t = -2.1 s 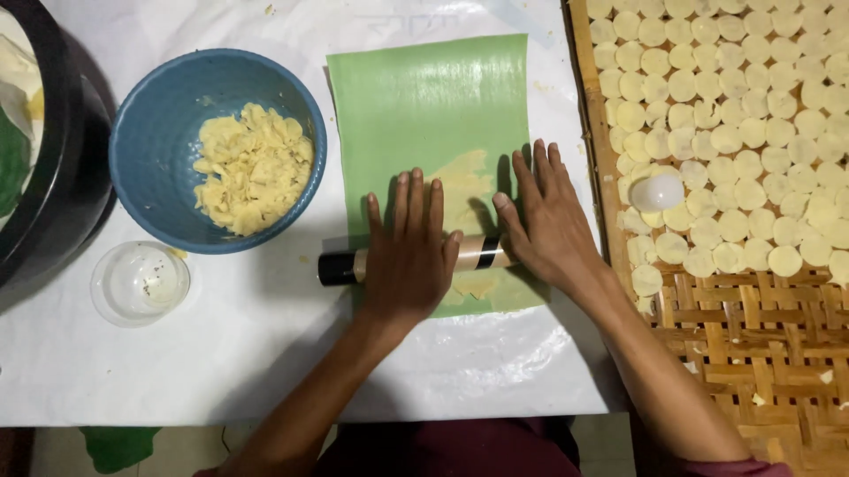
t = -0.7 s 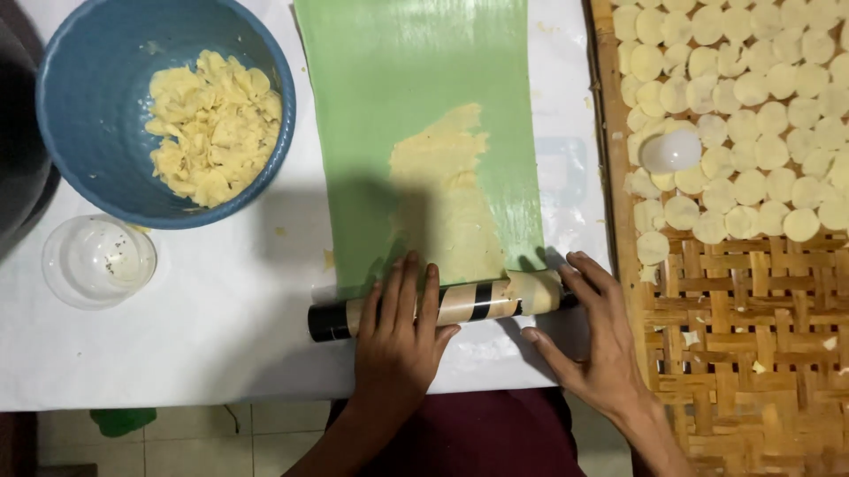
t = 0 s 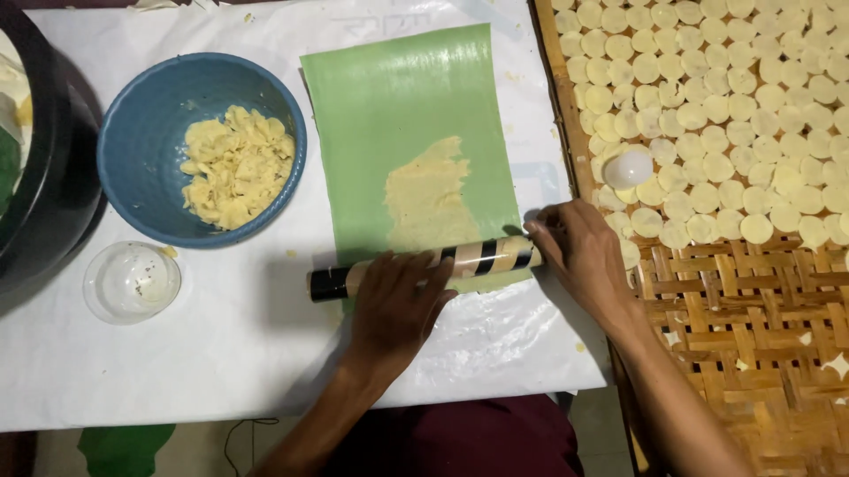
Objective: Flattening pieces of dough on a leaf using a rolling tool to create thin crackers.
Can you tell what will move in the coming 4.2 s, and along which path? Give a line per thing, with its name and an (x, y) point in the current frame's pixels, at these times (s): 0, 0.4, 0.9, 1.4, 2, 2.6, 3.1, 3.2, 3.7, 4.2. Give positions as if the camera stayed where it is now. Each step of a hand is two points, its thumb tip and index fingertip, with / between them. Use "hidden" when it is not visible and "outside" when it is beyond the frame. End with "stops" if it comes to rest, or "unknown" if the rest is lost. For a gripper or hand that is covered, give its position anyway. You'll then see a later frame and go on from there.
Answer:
black-striped rolling pin: (435, 266) (433, 234) (423, 224) (442, 251) (440, 216) (436, 297) (420, 258) (420, 253) (419, 236) (406, 229)
left hand: (455, 290)/(452, 263) (444, 225)/(432, 195) (451, 243)/(437, 195) (465, 268)/(431, 250) (431, 258)/(409, 235) (462, 308)/(460, 268) (442, 230)/(419, 193) (439, 221)/(413, 181) (434, 185)/(400, 140) (421, 248)/(400, 208)
right hand: (527, 227)/(541, 220) (527, 220)/(529, 185) (512, 174)/(513, 153) (524, 218)/(563, 192) (505, 248)/(509, 228) (539, 251)/(532, 223) (477, 194)/(477, 153) (472, 184)/(476, 141) (475, 145)/(486, 104) (491, 114)/(483, 110)

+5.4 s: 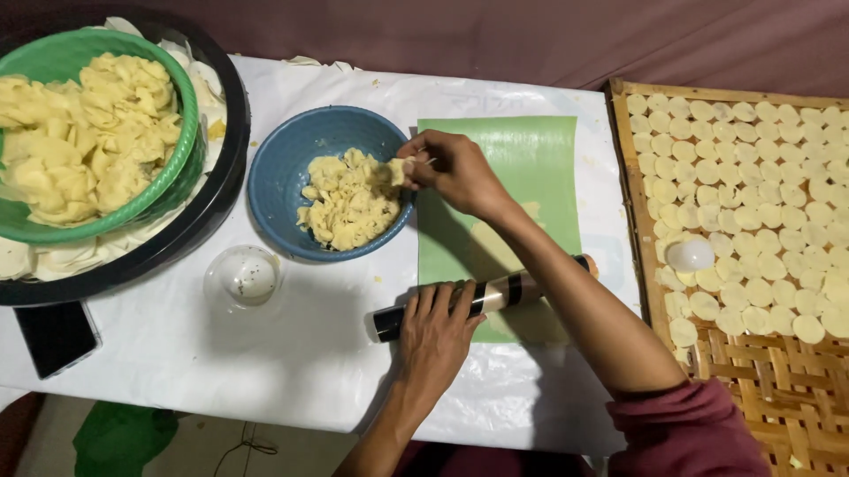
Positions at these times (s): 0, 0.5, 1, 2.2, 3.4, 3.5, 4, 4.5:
black-striped rolling pin: (484, 295) (480, 290) (468, 279) (493, 294) stops
small lump of yellow dough: (397, 172) (576, 193) (615, 189) (615, 189) (615, 189) (614, 193) (609, 211) (604, 217)
left hand: (484, 315)/(470, 283) (485, 310)/(469, 275) (474, 300)/(451, 270) (502, 309)/(498, 276) (518, 275)/(496, 237) stops
right hand: (407, 166)/(400, 160) (569, 198)/(568, 192) (589, 234)/(584, 225) (574, 292)/(575, 294) (582, 230)/(582, 194) (583, 226)/(573, 203) (598, 236)/(593, 230) (614, 258)/(596, 228)

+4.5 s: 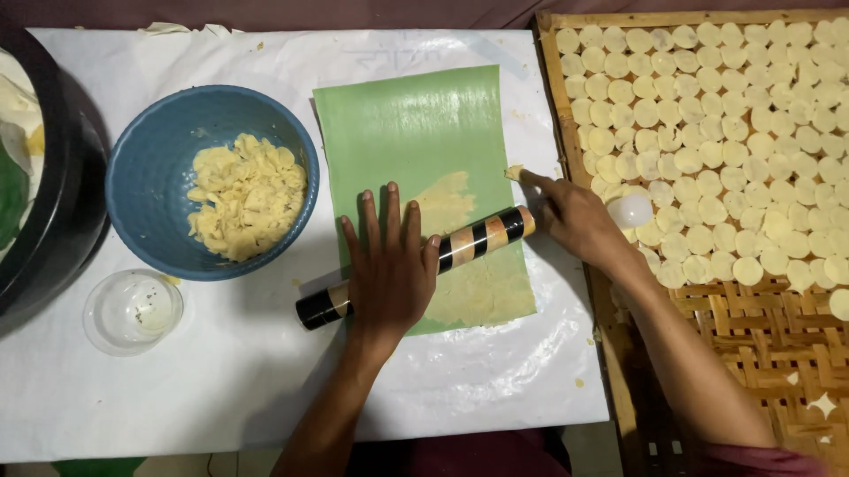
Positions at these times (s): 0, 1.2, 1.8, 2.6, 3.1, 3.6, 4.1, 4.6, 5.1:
black-striped rolling pin: (415, 268) (417, 275) (409, 288) (407, 269) (413, 254) stops
small lump of yellow dough: (515, 174) (518, 180) (518, 180) (518, 180) (523, 177) (440, 283) (447, 290) hidden hidden
left hand: (438, 241)/(414, 206) (449, 258)/(432, 219) (445, 287)/(447, 246) (443, 251)/(420, 205) (430, 226)/(403, 184) (420, 226)/(403, 187) (423, 224)/(404, 189) stops
right hand: (544, 210)/(526, 179) (495, 311)/(486, 281) (462, 237)/(473, 186) (465, 192)/(466, 150) (535, 189)/(535, 181) (454, 291)/(450, 277) (462, 301)/(454, 290) (448, 295)/(450, 288) (464, 324)/(450, 290)

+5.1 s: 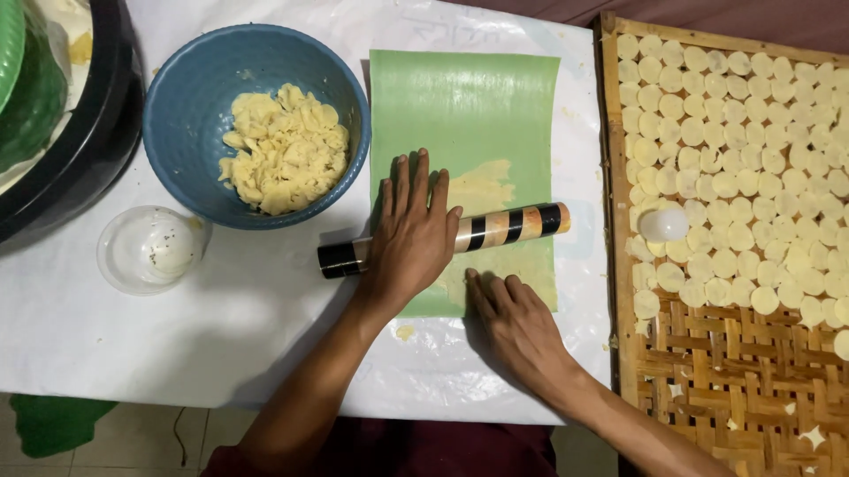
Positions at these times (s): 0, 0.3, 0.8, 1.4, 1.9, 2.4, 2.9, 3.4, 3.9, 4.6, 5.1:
black-striped rolling pin: (444, 240) (447, 248) (453, 280) (444, 292) (444, 310) (451, 341) (445, 346) (448, 348) (448, 348) (445, 290) (446, 315)
left hand: (457, 212)/(442, 174) (469, 233)/(448, 195) (437, 291)/(476, 259) (457, 303)/(443, 260) (453, 305)/(439, 257) (450, 365)/(449, 339) (424, 356)/(448, 336) (431, 352)/(451, 334) (430, 352)/(452, 333) (464, 283)/(439, 235) (456, 332)/(449, 291)
right hand: (480, 315)/(471, 279) (495, 316)/(483, 295) (506, 213)/(503, 183) (495, 265)/(502, 239) (515, 267)/(509, 238) (529, 335)/(525, 319) (479, 286)/(468, 274) (475, 312)/(464, 288) (492, 297)/(460, 283) (484, 243)/(483, 209) (549, 266)/(551, 253)

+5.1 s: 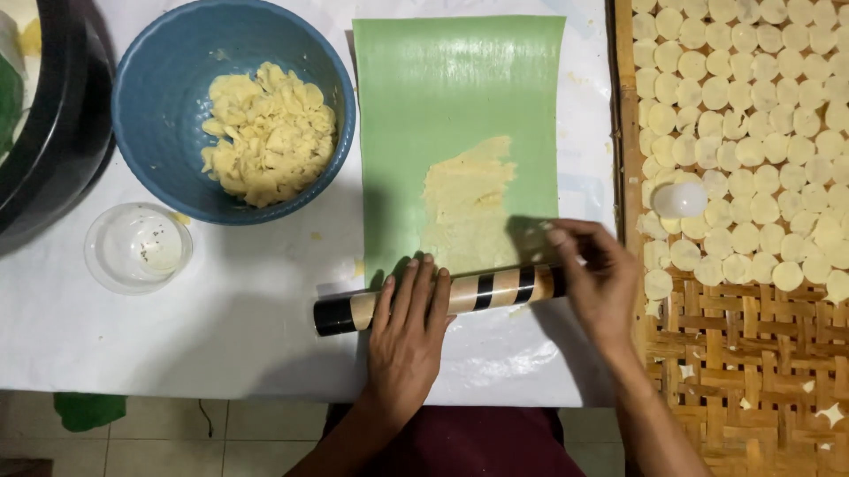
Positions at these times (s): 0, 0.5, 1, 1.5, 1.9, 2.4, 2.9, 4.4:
black-striped rolling pin: (444, 297) (386, 288) (404, 285) (454, 271) (444, 268) (446, 274) (449, 293) (412, 286)
left hand: (456, 312)/(446, 272) (388, 311)/(360, 275) (405, 305)/(387, 273) (430, 286)/(463, 242) (443, 279)/(453, 241) (473, 278)/(452, 229) (480, 281)/(452, 231) (420, 298)/(409, 264)
right hand: (554, 241)/(556, 227) (550, 255)/(550, 235) (523, 284)/(515, 242) (565, 296)/(547, 265) (506, 192)/(497, 154) (521, 215)/(521, 167) (521, 228)/(519, 181) (530, 277)/(521, 266)

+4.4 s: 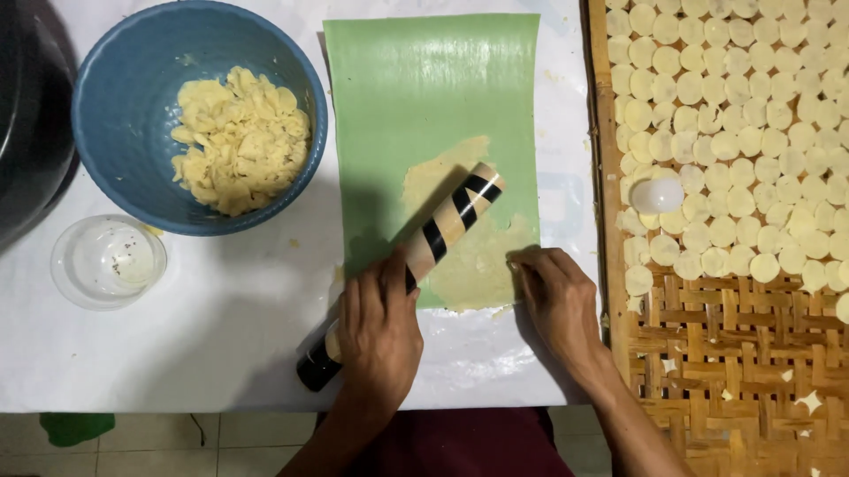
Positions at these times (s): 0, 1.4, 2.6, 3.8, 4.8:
black-striped rolling pin: (402, 274) (458, 294) (383, 272) (398, 297) (370, 287)
left hand: (411, 286)/(398, 252) (504, 359)/(486, 293) (390, 285)/(390, 246) (382, 304)/(405, 272) (390, 305)/(382, 274)
right hand: (521, 266)/(512, 255) (534, 273)/(535, 250) (456, 310)/(432, 271) (551, 219)/(548, 183) (461, 164)/(470, 133)

